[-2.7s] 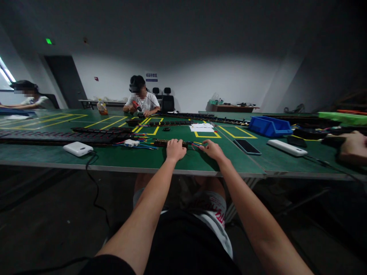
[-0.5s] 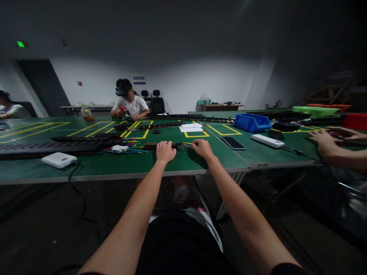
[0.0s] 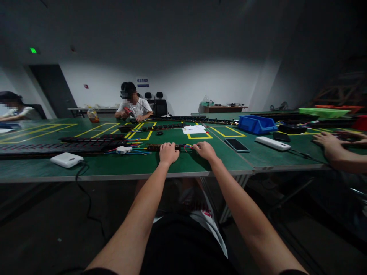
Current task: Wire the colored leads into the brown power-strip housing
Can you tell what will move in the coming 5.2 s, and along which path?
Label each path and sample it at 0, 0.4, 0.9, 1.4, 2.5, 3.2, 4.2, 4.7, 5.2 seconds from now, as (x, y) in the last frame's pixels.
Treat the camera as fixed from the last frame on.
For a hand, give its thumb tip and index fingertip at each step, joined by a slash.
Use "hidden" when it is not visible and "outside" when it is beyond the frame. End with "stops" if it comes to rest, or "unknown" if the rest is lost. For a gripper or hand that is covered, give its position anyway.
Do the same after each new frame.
right hand: (194, 145)/(196, 149) (191, 149)/(191, 148) (196, 143)/(195, 146) (196, 144)/(195, 144) (193, 150)/(191, 149) (192, 148)/(189, 140) (193, 145)/(191, 143) stops

